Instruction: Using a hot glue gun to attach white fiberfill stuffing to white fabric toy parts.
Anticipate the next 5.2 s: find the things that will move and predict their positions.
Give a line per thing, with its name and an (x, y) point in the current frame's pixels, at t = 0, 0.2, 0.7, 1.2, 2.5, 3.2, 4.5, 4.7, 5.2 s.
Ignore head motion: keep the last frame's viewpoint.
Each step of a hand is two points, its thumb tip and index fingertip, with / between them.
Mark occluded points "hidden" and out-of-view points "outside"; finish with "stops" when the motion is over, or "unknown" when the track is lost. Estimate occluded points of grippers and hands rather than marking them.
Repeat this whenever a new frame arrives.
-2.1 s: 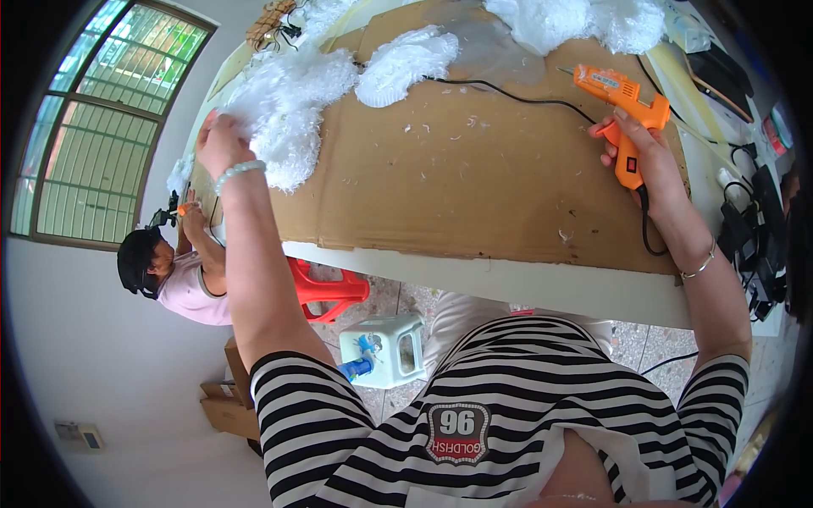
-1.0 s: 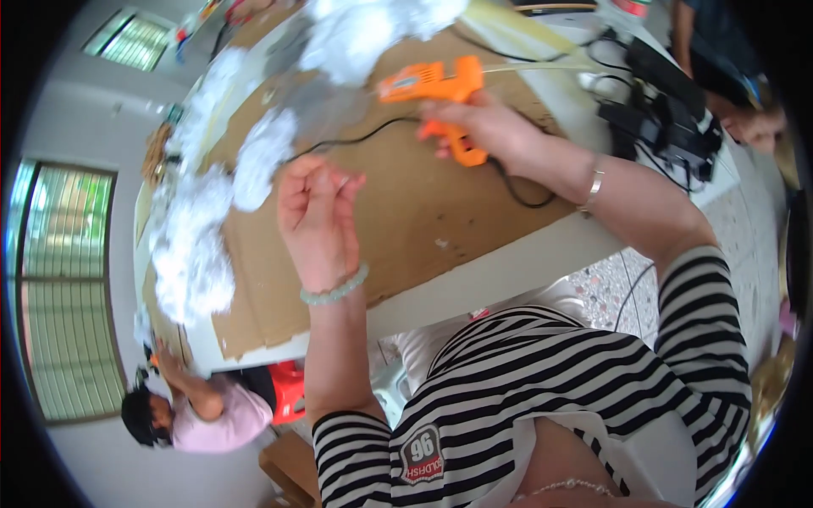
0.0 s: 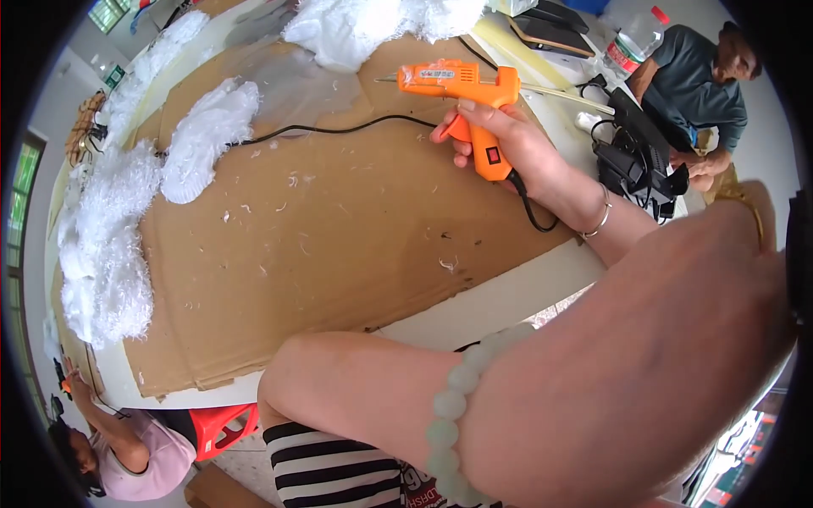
orange hot glue gun: (473, 97) (478, 103) (468, 99) (501, 106) (478, 112) (470, 113) (463, 107) (461, 105) (467, 100)
white fluffy wing-shaped fabric piece: (206, 137) (206, 137) (206, 137) (206, 137) (206, 137) (206, 137) (216, 131) (187, 126) (160, 154)
left hand: (777, 284)/(784, 230) (675, 318)/(688, 286) (597, 213)/(609, 206) (589, 107)/(588, 95) (513, 57)/(522, 53) (531, 55)/(533, 36) (202, 105)/(199, 104) (162, 83)/(165, 83) (115, 136)/(122, 125)
right hand: (464, 103)/(446, 116) (470, 109)/(451, 118) (457, 108)/(436, 115) (461, 118)/(442, 122) (449, 110)/(431, 125) (444, 115)/(423, 126) (453, 111)/(434, 127) (449, 111)/(434, 131) (453, 108)/(436, 124)

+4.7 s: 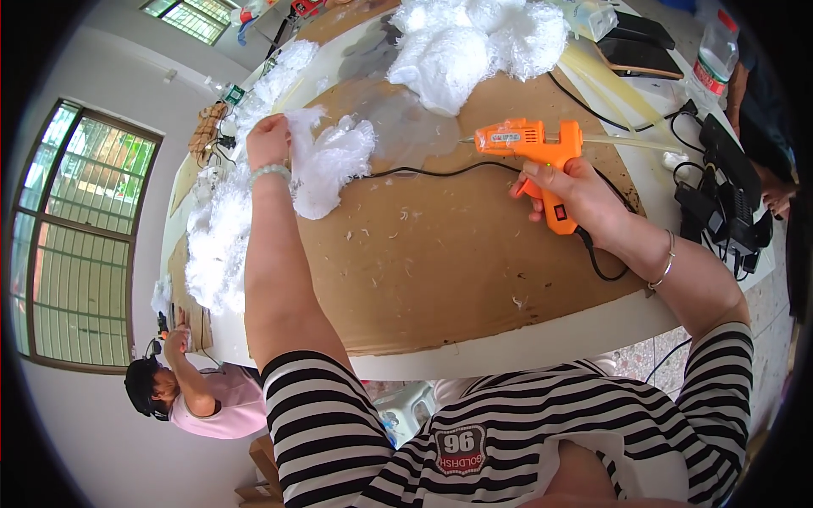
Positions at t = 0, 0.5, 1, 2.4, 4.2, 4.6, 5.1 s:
white fluffy wing-shaped fabric piece: (313, 155) (289, 182) (467, 282) (467, 282) (467, 282) (456, 271) (443, 270)
left hand: (283, 118)/(286, 117) (248, 166)/(253, 158) (431, 284)/(432, 255) (333, 219)/(321, 197) (407, 280)/(399, 269) (425, 301)/(423, 297) (386, 249)/(380, 246)
right hand: (527, 160)/(519, 176) (531, 156)/(522, 168) (532, 145)/(519, 145) (529, 154)/(516, 166) (520, 159)/(505, 155) (523, 158)/(509, 156) (523, 160)/(512, 166)

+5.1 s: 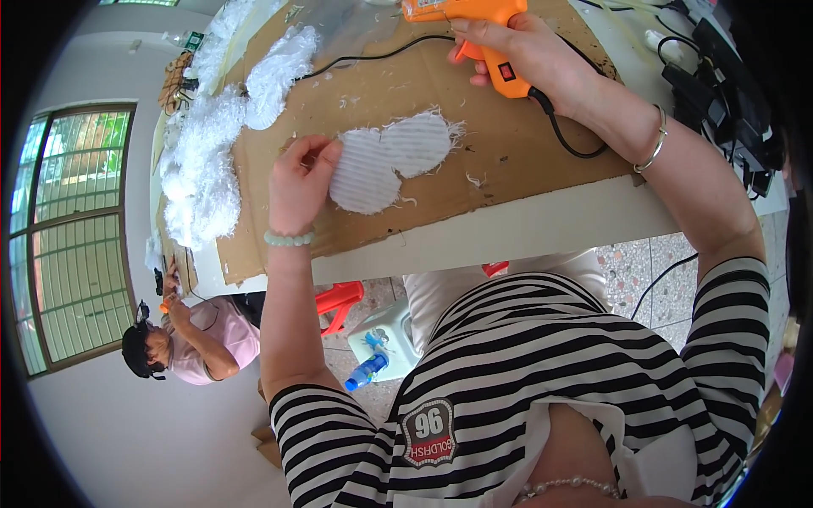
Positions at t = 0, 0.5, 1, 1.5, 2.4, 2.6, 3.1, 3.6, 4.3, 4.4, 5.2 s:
orange hot glue gun: (483, 20) (480, 14) (494, 6) (490, 8) (485, 15) outside outside outside (471, 1) (479, 0) (494, 1)
white fluffy wing-shaped fabric piece: (387, 156) (368, 155) stops
clear plastic wing-shaped sheet: hidden hidden hidden (369, 18) (342, 11) (362, 10) (439, 44) (438, 62) (420, 72) (389, 64) (344, 35)
left hand: (329, 144)/(325, 143) (309, 157)/(303, 161) (353, 49)/(346, 37) (373, 17)/outside outside (329, 14)/(326, 6) (366, 50)/(381, 32) (362, 62)/(355, 42) (340, 38)/(339, 41) (315, 36)/(318, 39) (317, 26)/(307, 28)
right hand: (457, 21)/(452, 36) (459, 21)/(450, 34) (471, 14)/(459, 29) (467, 12)/(457, 29) (461, 24)/(453, 32) (463, 7)/(462, 18) (454, 13)/(454, 5) (454, 25)/(452, 16) (446, 41)/(443, 31) (452, 38)/(449, 27) (468, 33)/(467, 29)

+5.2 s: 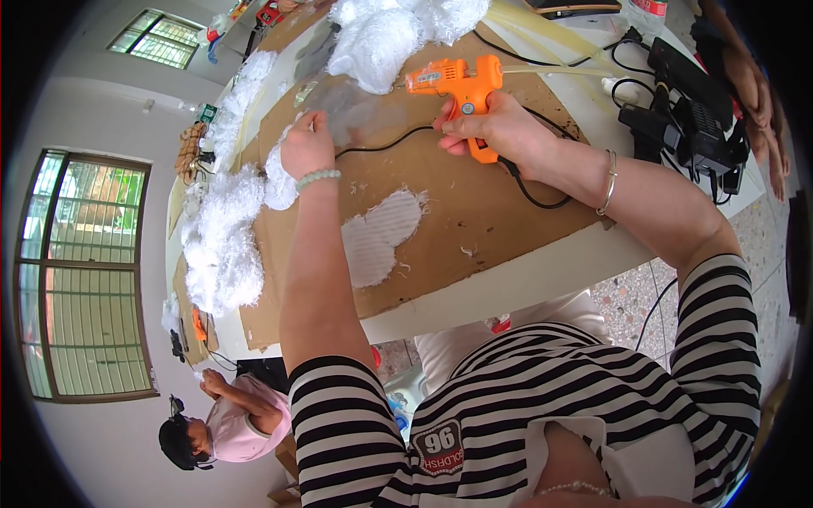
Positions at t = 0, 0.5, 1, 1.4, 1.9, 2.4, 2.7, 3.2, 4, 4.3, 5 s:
orange hot glue gun: (465, 89) (460, 88) (464, 95) (463, 100) (463, 103) (462, 102) (465, 102) (374, 148) (382, 161) (384, 162) (398, 126)
clear plastic wing-shaped sheet: (346, 124) (331, 203) (364, 229) (331, 233) (364, 234) stops
left hand: (321, 117)/(312, 118) (298, 229)/(294, 216) (347, 276)/(353, 248) (294, 262)/(295, 243) (324, 240)/(320, 220) (329, 233)/(325, 215) (339, 236)/(330, 216) (340, 235)/(331, 215) (317, 259)/(312, 245) (334, 281)/(326, 267) (393, 289)/(384, 268)
right hand: (447, 124)/(446, 118) (446, 124)/(443, 118) (447, 123)/(445, 119) (444, 124)/(439, 121) (446, 126)/(442, 120) (445, 130)/(441, 121) (445, 132)/(440, 122) (375, 194)/(368, 187) (383, 201)/(377, 190) (385, 202)/(379, 191) (385, 162)/(384, 154)

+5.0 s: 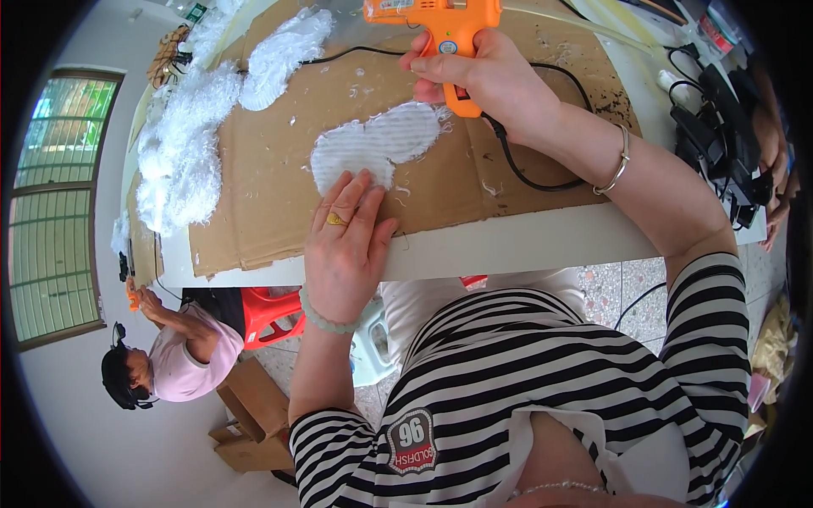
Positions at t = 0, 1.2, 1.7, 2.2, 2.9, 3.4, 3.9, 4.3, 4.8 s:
orange hot glue gun: (443, 28) (407, 68) (433, 92) (418, 62) (436, 32) (439, 38) (410, 49) (393, 92) (386, 103)
left hand: (382, 219)/(376, 191) (351, 207)/(347, 186) (507, 374)/(512, 339) (350, 412)/(409, 388) outside/(517, 497) (684, 457)/(700, 387) (383, 227)/(363, 204) (385, 220)/(359, 183) (385, 219)/(359, 184)
right hand: (417, 63)/(414, 55) (398, 118)/(385, 105) (407, 112)/(398, 95) (396, 102)/(391, 92) (413, 74)/(409, 63) (414, 71)/(408, 62) (408, 92)/(395, 82) (400, 132)/(404, 119) (400, 147)/(409, 125)

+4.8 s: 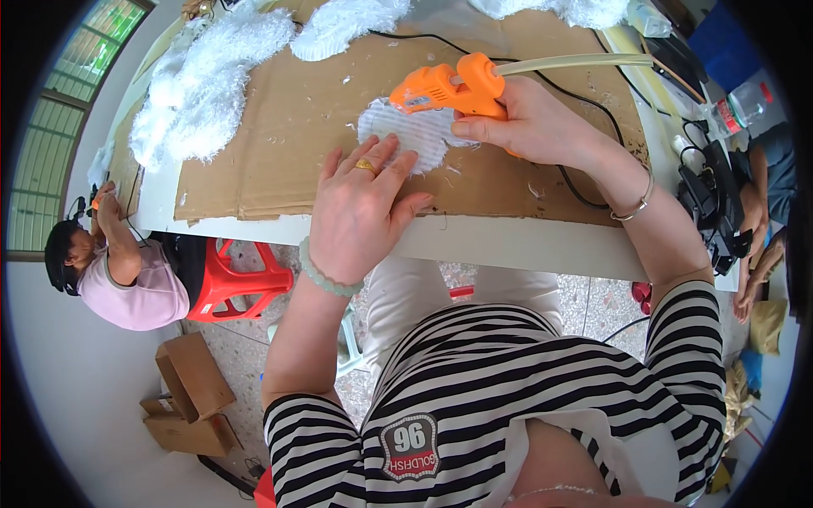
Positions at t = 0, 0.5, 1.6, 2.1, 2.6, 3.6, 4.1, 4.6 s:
orange hot glue gun: (457, 90) (458, 87) (461, 88) (457, 88) (475, 84) (474, 88) (460, 84) (465, 87)
right hand: (460, 132)/(468, 118) (461, 125)/(471, 114) (465, 126)/(465, 107) (461, 128)/(469, 111) (485, 120)/(495, 101) (489, 123)/(496, 107) (470, 122)/(482, 106) (472, 121)/(488, 104)

